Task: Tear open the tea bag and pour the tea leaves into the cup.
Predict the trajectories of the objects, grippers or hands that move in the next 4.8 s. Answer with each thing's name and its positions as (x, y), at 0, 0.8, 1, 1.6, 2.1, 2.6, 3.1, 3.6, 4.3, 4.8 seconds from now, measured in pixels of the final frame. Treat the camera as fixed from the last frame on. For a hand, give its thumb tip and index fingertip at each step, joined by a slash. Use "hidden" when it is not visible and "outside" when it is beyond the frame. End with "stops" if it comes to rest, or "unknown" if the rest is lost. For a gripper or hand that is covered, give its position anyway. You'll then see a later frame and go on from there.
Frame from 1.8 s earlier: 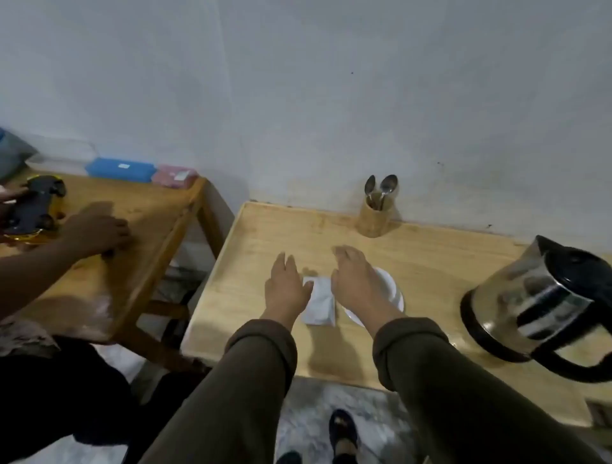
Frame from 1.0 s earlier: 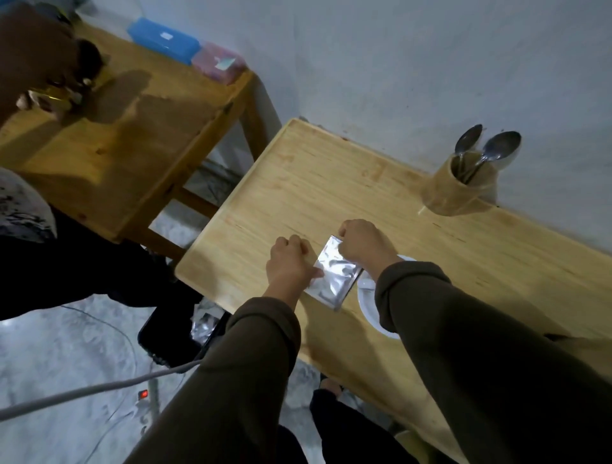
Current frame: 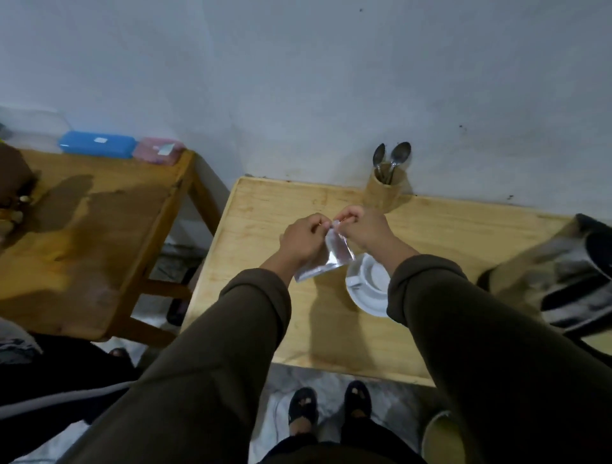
silver foil tea sachet: (325, 254) (365, 238) (362, 240) (378, 249) (368, 281) (381, 282) (385, 270) (390, 260) (388, 253) (385, 252)
left hand: (326, 224)/(334, 231) (367, 206)/(372, 208) (358, 205)/(371, 210) (367, 213)/(373, 219) (371, 252)/(354, 260) (365, 256)/(357, 268) (364, 251)/(367, 265) (356, 250)/(373, 254) (372, 259)/(376, 262) (372, 256)/(373, 253)
right hand: (338, 225)/(333, 222) (381, 207)/(374, 206) (381, 217)/(378, 217) (419, 244)/(422, 248) (408, 272)/(414, 278) (410, 292)/(392, 270) (402, 278)/(394, 274) (405, 268)/(422, 278) (404, 261)/(422, 270) (395, 262)/(401, 264)

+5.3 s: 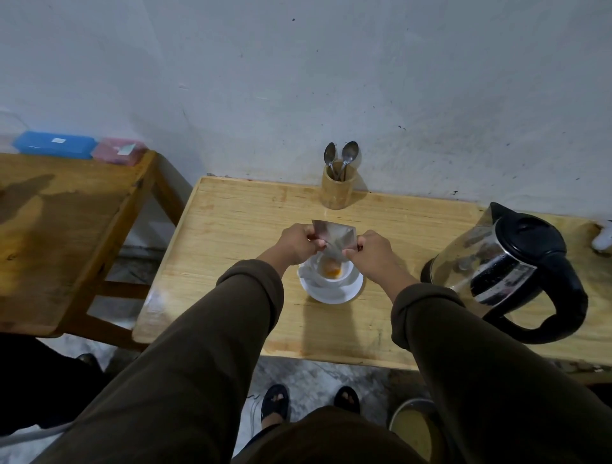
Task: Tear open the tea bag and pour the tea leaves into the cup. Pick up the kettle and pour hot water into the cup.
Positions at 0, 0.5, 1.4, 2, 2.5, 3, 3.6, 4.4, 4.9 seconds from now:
silver foil tea sachet: (335, 238) (331, 242) (333, 245) (329, 251) (282, 260) (270, 276) stops
steel electric kettle with black handle: (503, 271) (503, 271) (503, 271) (503, 271) (503, 271) (503, 271) (503, 271) (480, 263) (468, 253)
left hand: (321, 242)/(322, 240) (324, 245)/(325, 244) (323, 245)/(323, 242) (307, 251)/(316, 244) (265, 270)/(269, 261) (259, 290)/(264, 281) (311, 317)/(294, 296) (338, 337)/(314, 305) (341, 317)/(306, 289)
right hand: (345, 249)/(356, 259) (335, 254)/(347, 259) (340, 254)/(343, 236) (341, 254)/(347, 257) (290, 261)/(290, 253) (284, 272)/(281, 271) (390, 265)/(384, 237) (548, 299)/(554, 291) (550, 274)/(545, 260)

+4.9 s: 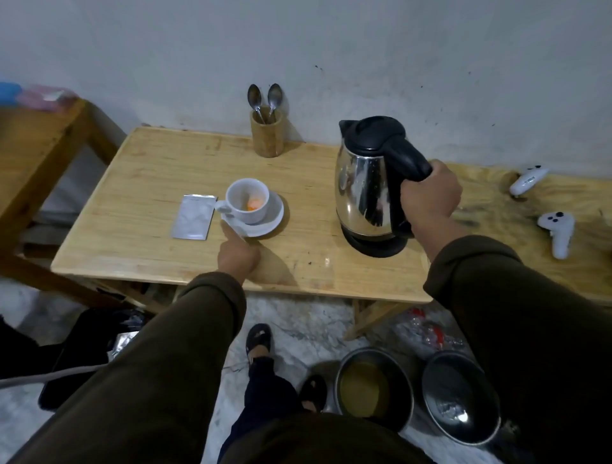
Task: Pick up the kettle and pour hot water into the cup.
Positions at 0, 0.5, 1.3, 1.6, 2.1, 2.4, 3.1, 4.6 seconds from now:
steel electric kettle with black handle: (376, 187) (337, 193) (328, 195) (328, 197) (331, 196) stops
left hand: (255, 247)/(224, 222) (243, 210)/(215, 195) stops
right hand: (418, 183)/(417, 174) (353, 147)/(348, 140) (318, 141)/(312, 138) (318, 142)/(314, 137) (322, 138)/(318, 133) stops

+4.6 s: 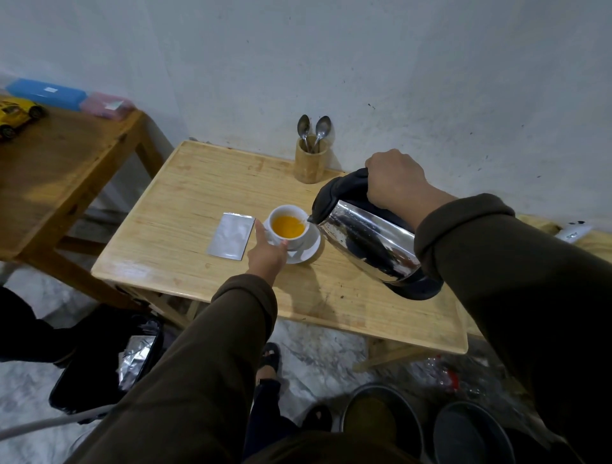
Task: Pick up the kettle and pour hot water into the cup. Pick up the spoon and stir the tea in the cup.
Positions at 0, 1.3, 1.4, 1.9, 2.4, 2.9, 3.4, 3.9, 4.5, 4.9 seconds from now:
steel electric kettle with black handle: (375, 233) (443, 243) (441, 241) (435, 243) (436, 233) stops
metal spoon: (305, 141) (305, 141) (305, 141) (305, 141) (305, 141) (305, 141) (305, 141) (303, 142) (304, 128) (309, 154)
left hand: (287, 239)/(256, 220) (296, 280)/(274, 255) (297, 280)/(273, 255) (298, 283)/(270, 255) (280, 274)/(262, 256) (284, 259)/(266, 237) (258, 222)/(267, 228) (265, 222)/(265, 232) (268, 220)/(262, 228) (266, 221)/(268, 227)
right hand: (381, 181)/(376, 175) (492, 268)/(496, 261) (489, 265)/(493, 259) (478, 267)/(485, 262) (427, 263)/(470, 239) (334, 200)/(333, 196) (309, 142)/(309, 145) (306, 138)/(306, 141) (301, 127)/(302, 124) (313, 157)/(312, 152)

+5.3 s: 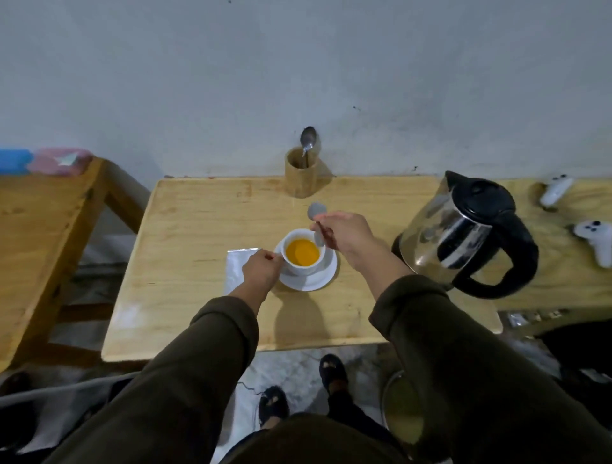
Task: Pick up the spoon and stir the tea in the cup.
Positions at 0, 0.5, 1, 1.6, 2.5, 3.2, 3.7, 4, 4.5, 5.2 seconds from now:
metal spoon: (323, 226) (325, 224) (314, 234) (313, 242) (308, 238) (303, 240) (305, 237) (309, 240) (309, 242) (314, 238)
right hand: (320, 222)/(314, 221) (323, 217)/(320, 234) (317, 228)/(316, 234) (313, 234)/(315, 243) (310, 233)/(305, 238) (303, 233)/(302, 242) (307, 229)/(304, 235) (310, 229)/(310, 230) (308, 232)/(313, 242) (314, 228)/(313, 234)

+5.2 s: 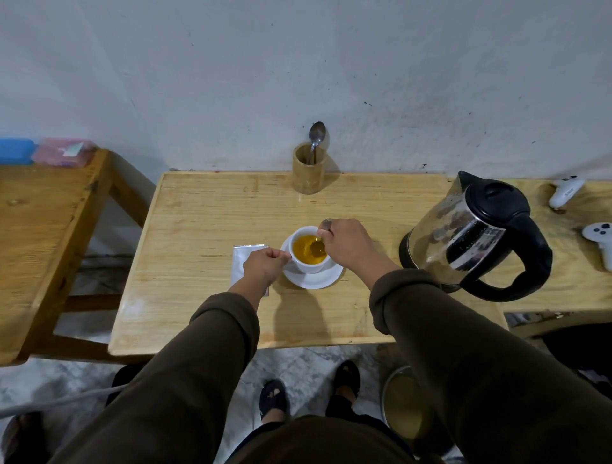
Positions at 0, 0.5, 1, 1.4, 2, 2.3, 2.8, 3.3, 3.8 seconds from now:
metal spoon: (322, 236) (321, 239) (314, 242) (319, 235) (323, 258) (331, 273) (337, 289) (365, 278) (363, 279)
left hand: (288, 251)/(286, 256) (288, 251)/(286, 256) (287, 252)/(285, 256) (288, 250)/(287, 256) (286, 249)/(285, 256) (286, 253)/(285, 257) (285, 256)/(286, 256) (311, 279)/(284, 252) (311, 282)/(276, 248)
right hand: (323, 227)/(322, 232) (320, 231)/(322, 239) (314, 236)/(313, 244) (320, 231)/(313, 232) (317, 268)/(317, 262) (339, 278)/(333, 281) (340, 309)/(347, 300) (363, 295)/(367, 291) (358, 293)/(371, 293)

